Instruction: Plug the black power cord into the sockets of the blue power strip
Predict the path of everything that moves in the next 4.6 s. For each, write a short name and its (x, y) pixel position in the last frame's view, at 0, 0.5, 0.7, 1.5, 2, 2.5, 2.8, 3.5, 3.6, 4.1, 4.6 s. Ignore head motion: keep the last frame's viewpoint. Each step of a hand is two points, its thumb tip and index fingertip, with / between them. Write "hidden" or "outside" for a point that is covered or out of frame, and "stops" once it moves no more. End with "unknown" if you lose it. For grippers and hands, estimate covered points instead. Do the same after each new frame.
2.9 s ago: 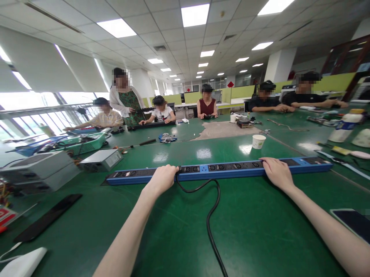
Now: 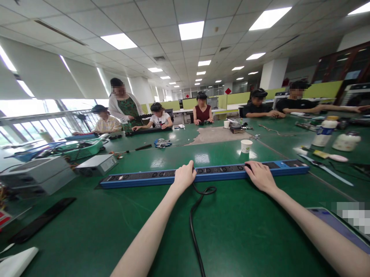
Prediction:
black power cord: (202, 198) (203, 195) (202, 194) (209, 190) (217, 194) (219, 195) (225, 198) (221, 193) (219, 188) (218, 198) (226, 193)
left hand: (194, 170)/(192, 168) (194, 169)/(193, 166) (194, 168)/(193, 166) (198, 150)/(196, 148) (215, 165)/(214, 164) (218, 166)/(217, 165) (219, 167)/(217, 165) (215, 160)/(215, 160) (212, 152)/(211, 148) (220, 165)/(232, 163) (226, 166)/(222, 160)
right hand: (247, 168)/(245, 165) (246, 166)/(245, 164) (247, 166)/(245, 164) (248, 165)/(245, 164) (248, 166)/(246, 164) (248, 165)/(245, 164) (247, 165)/(245, 164) (247, 165)/(245, 164) (246, 165)/(244, 164) (235, 160)/(230, 166) (239, 155)/(232, 156)

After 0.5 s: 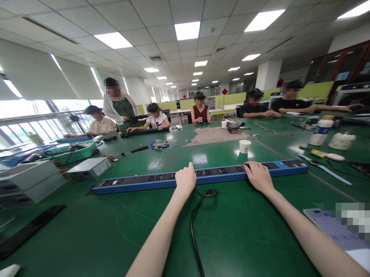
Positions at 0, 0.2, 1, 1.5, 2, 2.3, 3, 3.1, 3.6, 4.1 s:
black power cord: (202, 199) (202, 198) (209, 195) (217, 197) (219, 198) (225, 201) (221, 197) (219, 191) (219, 202) (226, 197)
left hand: (193, 171)/(191, 169) (193, 170)/(191, 169) (196, 152)/(195, 149) (214, 167)/(213, 166) (217, 168)/(216, 166) (218, 169)/(217, 166) (214, 162)/(214, 161) (211, 153)/(210, 149) (220, 167)/(233, 165) (226, 168)/(221, 162)
right hand: (246, 167)/(245, 165) (246, 167)/(245, 165) (248, 166)/(245, 165) (248, 167)/(245, 165) (247, 166)/(245, 165) (247, 166)/(245, 165) (247, 166)/(244, 164) (246, 166)/(244, 165) (235, 162)/(230, 168) (239, 156)/(232, 157)

